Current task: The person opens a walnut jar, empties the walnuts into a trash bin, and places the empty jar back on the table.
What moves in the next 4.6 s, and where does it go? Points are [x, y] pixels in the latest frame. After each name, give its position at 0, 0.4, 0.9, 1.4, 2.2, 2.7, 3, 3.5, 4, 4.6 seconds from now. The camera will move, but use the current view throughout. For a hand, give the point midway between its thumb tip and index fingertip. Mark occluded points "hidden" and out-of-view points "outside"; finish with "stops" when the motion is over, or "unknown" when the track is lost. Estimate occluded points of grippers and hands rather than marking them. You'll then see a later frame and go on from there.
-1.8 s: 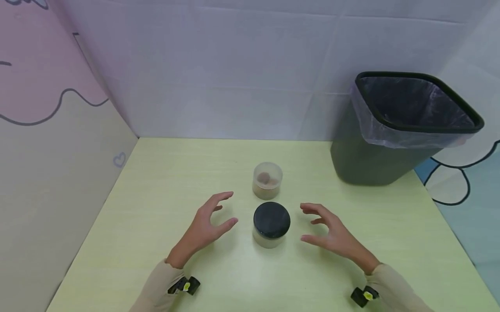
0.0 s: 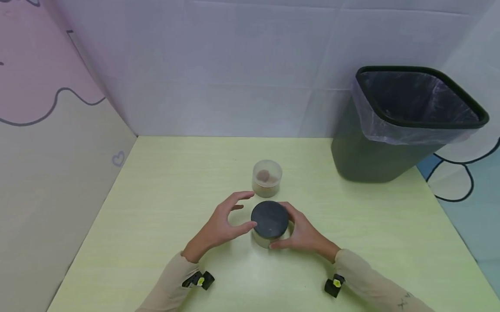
clear plastic jar of walnuts: [270, 232] [275, 227] [281, 222] stops
left hand: [253, 209] [257, 209] [265, 213] [271, 221] [270, 220] [269, 221] [269, 221] [272, 224] [270, 212] [267, 226]

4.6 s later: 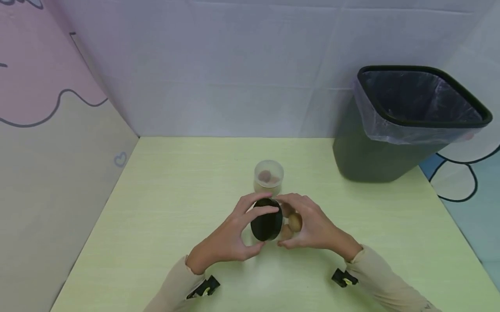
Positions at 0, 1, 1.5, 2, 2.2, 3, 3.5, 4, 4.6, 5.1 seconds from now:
left hand: [269, 227] [270, 227] [269, 231] [269, 220] [272, 219] [272, 236] [274, 230] [272, 220] [270, 235] [272, 229]

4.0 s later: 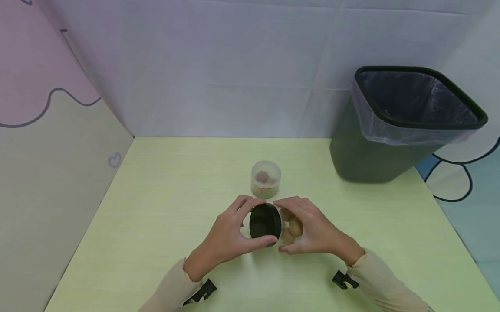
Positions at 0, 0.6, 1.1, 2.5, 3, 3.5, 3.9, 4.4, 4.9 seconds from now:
left hand: [270, 222] [268, 238] [269, 232] [268, 238] [271, 230] [271, 228] [268, 238] [271, 230] [271, 235]

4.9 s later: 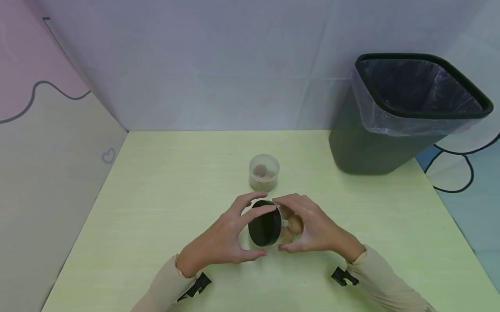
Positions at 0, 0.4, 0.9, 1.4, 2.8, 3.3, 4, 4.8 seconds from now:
clear plastic jar of walnuts: [285, 223] [286, 223] [286, 224] [286, 223] [291, 220] [292, 216] [299, 212] [305, 212]
round black jar lid: [264, 223] [265, 223] [265, 223] [262, 223] [259, 220] [256, 219] [251, 221] [244, 224]
left hand: [269, 231] [267, 232] [269, 225] [267, 223] [266, 220] [262, 219] [259, 221] [253, 224]
right hand: [274, 225] [274, 225] [274, 225] [275, 225] [281, 221] [286, 217] [295, 215] [300, 215]

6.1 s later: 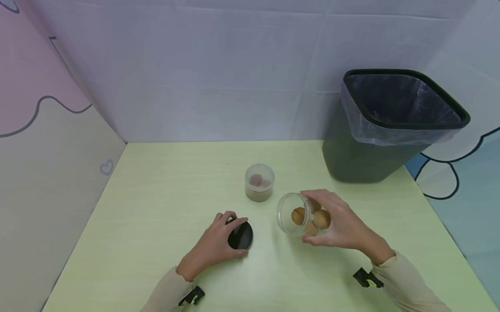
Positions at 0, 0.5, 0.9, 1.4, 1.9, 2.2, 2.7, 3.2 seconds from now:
clear plastic jar of walnuts: [305, 215] [307, 213] [309, 212] [319, 209] [329, 206] [335, 203] [347, 198] [357, 195]
left hand: [247, 236] [248, 236] [249, 235] [255, 224] [265, 209] [270, 198] [282, 180] [294, 163]
right hand: [300, 218] [304, 216] [306, 215] [316, 212] [325, 208] [331, 205] [343, 202] [353, 198]

